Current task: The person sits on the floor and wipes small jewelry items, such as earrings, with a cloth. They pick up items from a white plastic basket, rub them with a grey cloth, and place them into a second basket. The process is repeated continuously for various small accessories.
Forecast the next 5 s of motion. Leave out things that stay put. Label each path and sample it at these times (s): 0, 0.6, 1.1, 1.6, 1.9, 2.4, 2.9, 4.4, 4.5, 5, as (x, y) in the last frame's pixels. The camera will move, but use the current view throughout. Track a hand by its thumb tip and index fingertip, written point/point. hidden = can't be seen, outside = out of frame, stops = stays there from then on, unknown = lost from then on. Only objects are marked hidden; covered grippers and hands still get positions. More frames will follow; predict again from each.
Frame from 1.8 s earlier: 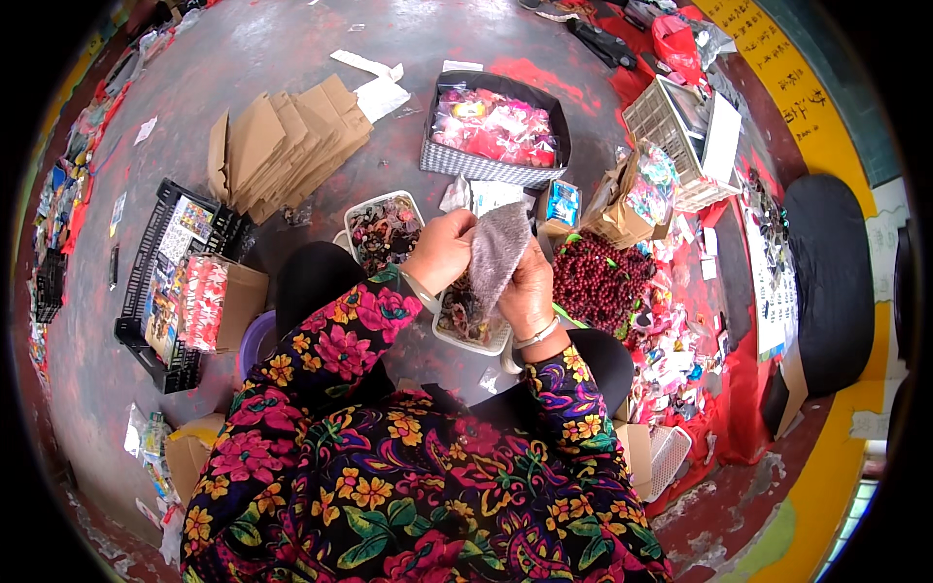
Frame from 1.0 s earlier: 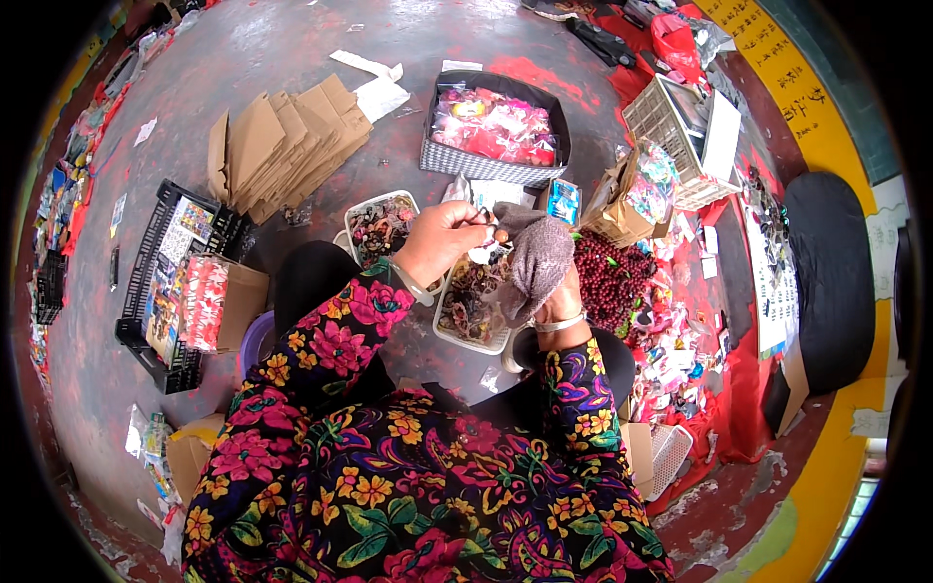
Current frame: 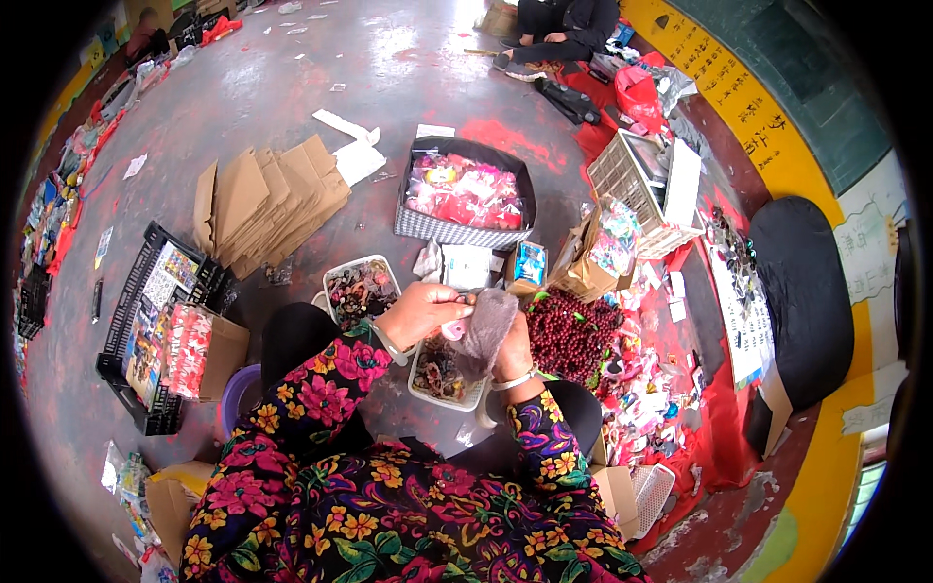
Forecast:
hair tie with pink charm: (455, 324) (445, 335) (448, 334) (451, 345) (447, 332) (453, 344) (449, 335) (448, 326) (445, 332) (453, 347)
left hand: (465, 309)/(466, 317) (456, 322)/(458, 323) (457, 319)/(462, 322) (463, 331)/(469, 332) (462, 316)/(461, 323) (466, 330)/(469, 332) (464, 317)/(465, 324) (458, 309)/(460, 316) (461, 316)/(463, 323) (467, 333)/(468, 338)
right hand: (480, 308)/(472, 299) (459, 324)/(463, 307) (454, 332)/(465, 307) (485, 313)/(475, 306) (482, 313)/(471, 305) (485, 312)/(478, 304) (474, 315)/(472, 301) (477, 315)/(471, 302) (466, 318)/(465, 301) (481, 312)/(474, 303)

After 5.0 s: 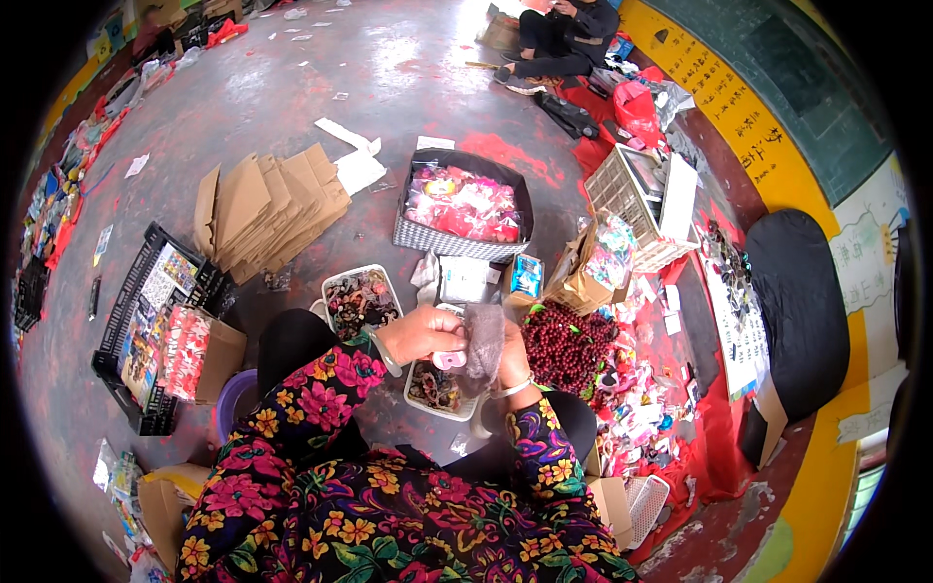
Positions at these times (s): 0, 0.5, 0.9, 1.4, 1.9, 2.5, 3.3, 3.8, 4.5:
grey cloth: (483, 343) (477, 340) (481, 345) (474, 342) (474, 339) (478, 345) (469, 341) (469, 341) (459, 342)
hair tie with pink charm: (450, 356) (445, 350) (446, 358) (441, 348) (441, 347) (447, 355) (439, 350) (440, 336) (435, 351)
left hand: (464, 342)/(465, 348) (459, 338)/(464, 342) (461, 345)/(463, 350) (457, 334)/(459, 338) (454, 334)/(456, 339) (460, 343)/(463, 347) (446, 345)/(448, 347) (453, 322)/(455, 327) (446, 341)/(445, 342)
right hand: (479, 323)/(472, 313) (462, 332)/(464, 313) (471, 330)/(470, 316) (461, 335)/(459, 318) (459, 337)/(460, 317) (467, 329)/(468, 316) (457, 336)/(453, 322) (457, 333)/(454, 319) (454, 336)/(460, 319)

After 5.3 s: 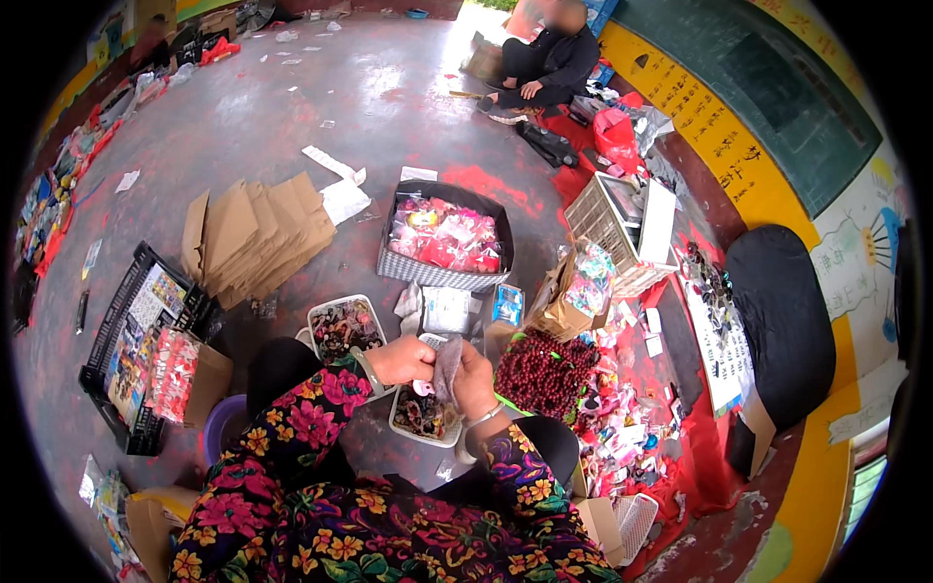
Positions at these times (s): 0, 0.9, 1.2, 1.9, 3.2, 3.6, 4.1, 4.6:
grey cloth: (448, 369) (521, 384) (534, 389) (515, 390) (482, 381) (490, 388) (484, 385) (461, 388)
hair tie with pink charm: (423, 385) (415, 328) (418, 386) hidden hidden hidden hidden hidden
left hand: (434, 379)/(433, 376) (411, 323)/(425, 319) (414, 383)/(416, 378) (364, 360)/(360, 370) (337, 333)/(334, 333) (345, 339)/(340, 340) (318, 321)/(324, 318) (323, 320)/(326, 323)
right hand: (448, 356)/(445, 351) (532, 362)/(518, 353) (553, 365)/(539, 356) (528, 369)/(514, 365) (483, 367)/(481, 360) (496, 362)/(487, 357) (489, 358)/(482, 357) (475, 359)/(465, 357)

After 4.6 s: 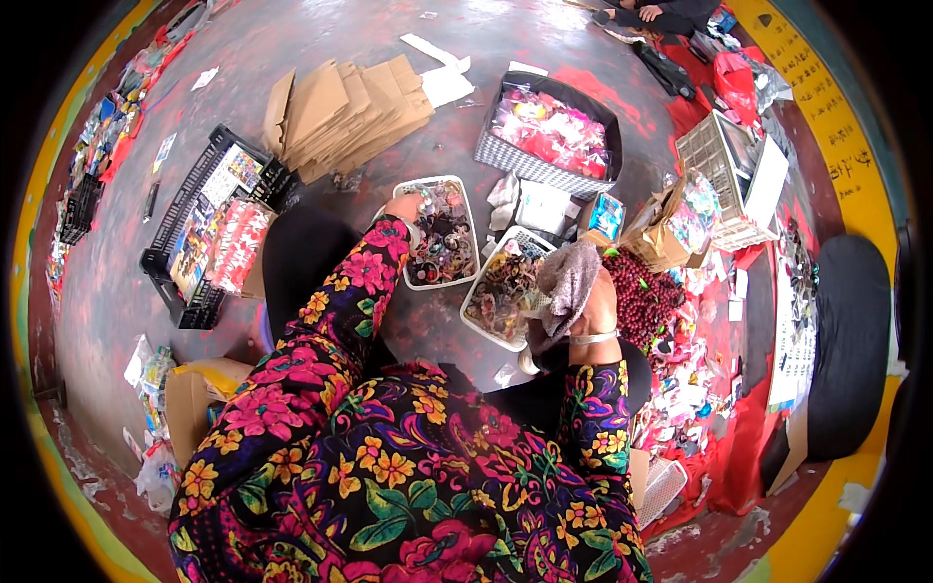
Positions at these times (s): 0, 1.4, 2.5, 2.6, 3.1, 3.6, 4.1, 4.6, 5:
grey cloth: (564, 287) (550, 242) (563, 262) (565, 262) (600, 263) (612, 273) (595, 266) stops
dark hair tie with ornament: hidden (528, 217) (536, 226) (546, 236) (578, 251) (588, 263) (565, 265) (561, 254) (564, 263)
grey-blue elastic hair tie: hidden (504, 190) (524, 212) (525, 225) (508, 217) (523, 229) (540, 242) (534, 240) (532, 245)
left hand: (432, 192)/(434, 195) (515, 168)/(534, 175) (533, 194)/(541, 205) (540, 210)/(539, 212) (530, 215)/(534, 213) (555, 228)/(563, 229) (568, 244)/(577, 227) (564, 232)/(566, 237) (569, 241)/(568, 246)
right hand: (587, 261)/(578, 256) (546, 230)/(552, 209) (562, 247)/(564, 235) (567, 248)/(570, 234) (616, 252)/(621, 230) (631, 253)/(625, 241) (609, 245)/(603, 229) (610, 242)/(601, 227) (615, 248)/(610, 232)

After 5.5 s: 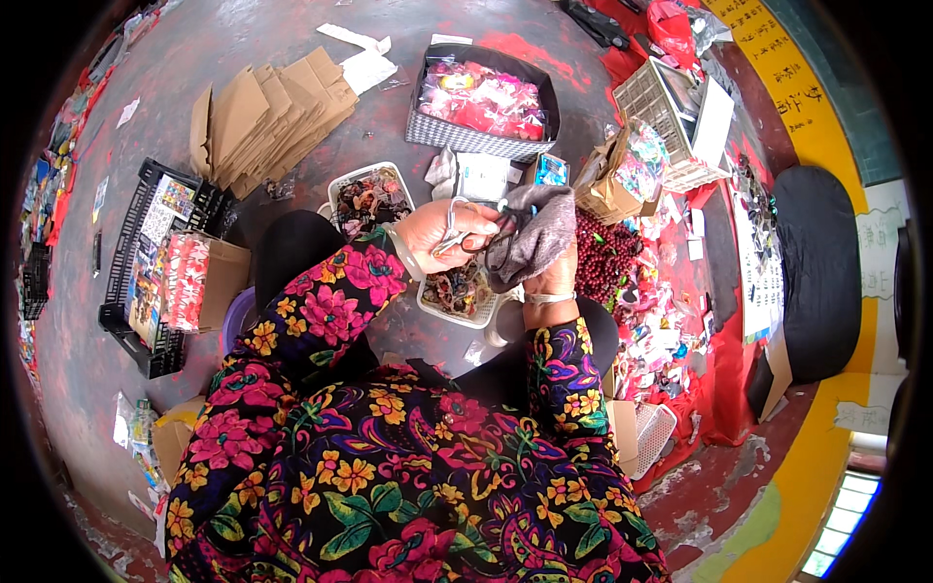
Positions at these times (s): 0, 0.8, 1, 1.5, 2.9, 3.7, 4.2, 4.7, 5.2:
grey cloth: (535, 236) (511, 235) (513, 239) (503, 239) (510, 244) (512, 256) (586, 245) (586, 253) (580, 253)
dark hair tie with ornament: (493, 235) (487, 225) hidden hidden hidden (485, 257) (475, 231) hidden hidden
grey-blue elastic hair tie: (449, 232) (478, 234) (478, 243) (469, 232) (451, 232) (460, 248) (443, 225) (459, 231) (457, 232)
left hand: (492, 221)/(502, 220) (488, 220)/(494, 211) (493, 233)/(499, 217) (489, 223)/(493, 214) (488, 223)/(491, 219) (496, 238)/(497, 237) (472, 214)/(474, 213) (479, 222)/(480, 220) (476, 229)/(479, 226)
right hand: (560, 207)/(543, 192) (509, 219)/(510, 199) (507, 222)/(511, 204) (500, 226)/(501, 207) (509, 225)/(504, 208) (520, 220)/(509, 210) (615, 220)/(600, 209) (618, 226)/(605, 214) (610, 223)/(596, 212)

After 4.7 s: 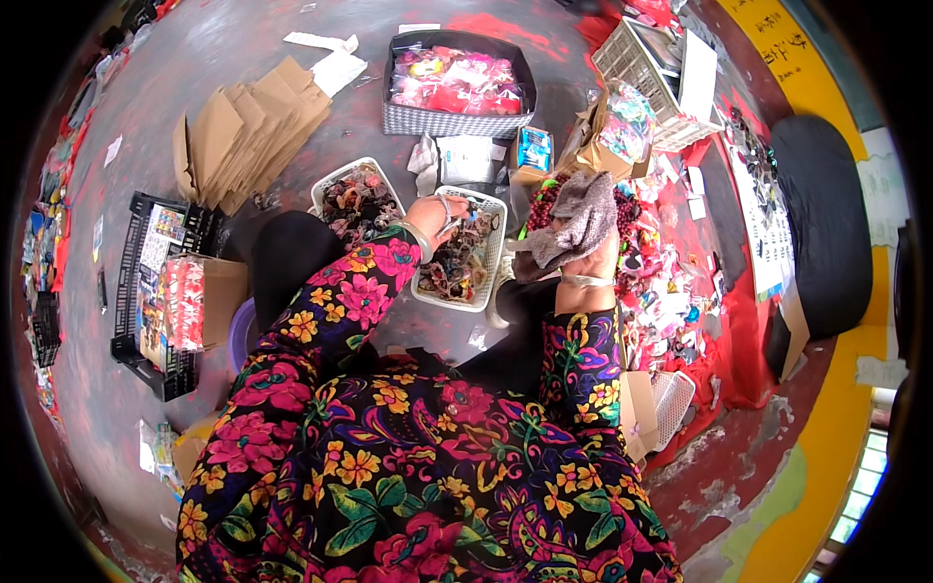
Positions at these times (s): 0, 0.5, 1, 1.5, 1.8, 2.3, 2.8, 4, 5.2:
grey cloth: (573, 223) (567, 223) (553, 217) (539, 209) (534, 210) (523, 209) (499, 218) (415, 272) (489, 236)
grey-blue elastic hair tie: (445, 216) (444, 218) (429, 184) (411, 190) (429, 186) (440, 194) (459, 206) (323, 155) hidden
light beaded hair tie: hidden hidden (467, 186) (458, 186) (458, 191) (470, 199) (473, 197) (353, 151) (449, 214)
left hand: (463, 204)/(465, 202) (463, 212)/(466, 209) (446, 149)/(483, 162) (433, 167)/(461, 164) (434, 161)/(464, 166) (444, 170)/(463, 179) (466, 187)/(479, 197) (335, 136)/(347, 130) (457, 229)/(454, 211)
right hand: (604, 190)/(588, 180) (594, 188)/(578, 179) (573, 185)/(556, 171) (562, 186)/(546, 166) (555, 182)/(538, 162) (531, 194)/(518, 168) (498, 197)/(491, 186) (408, 250)/(404, 249) (482, 217)/(471, 206)

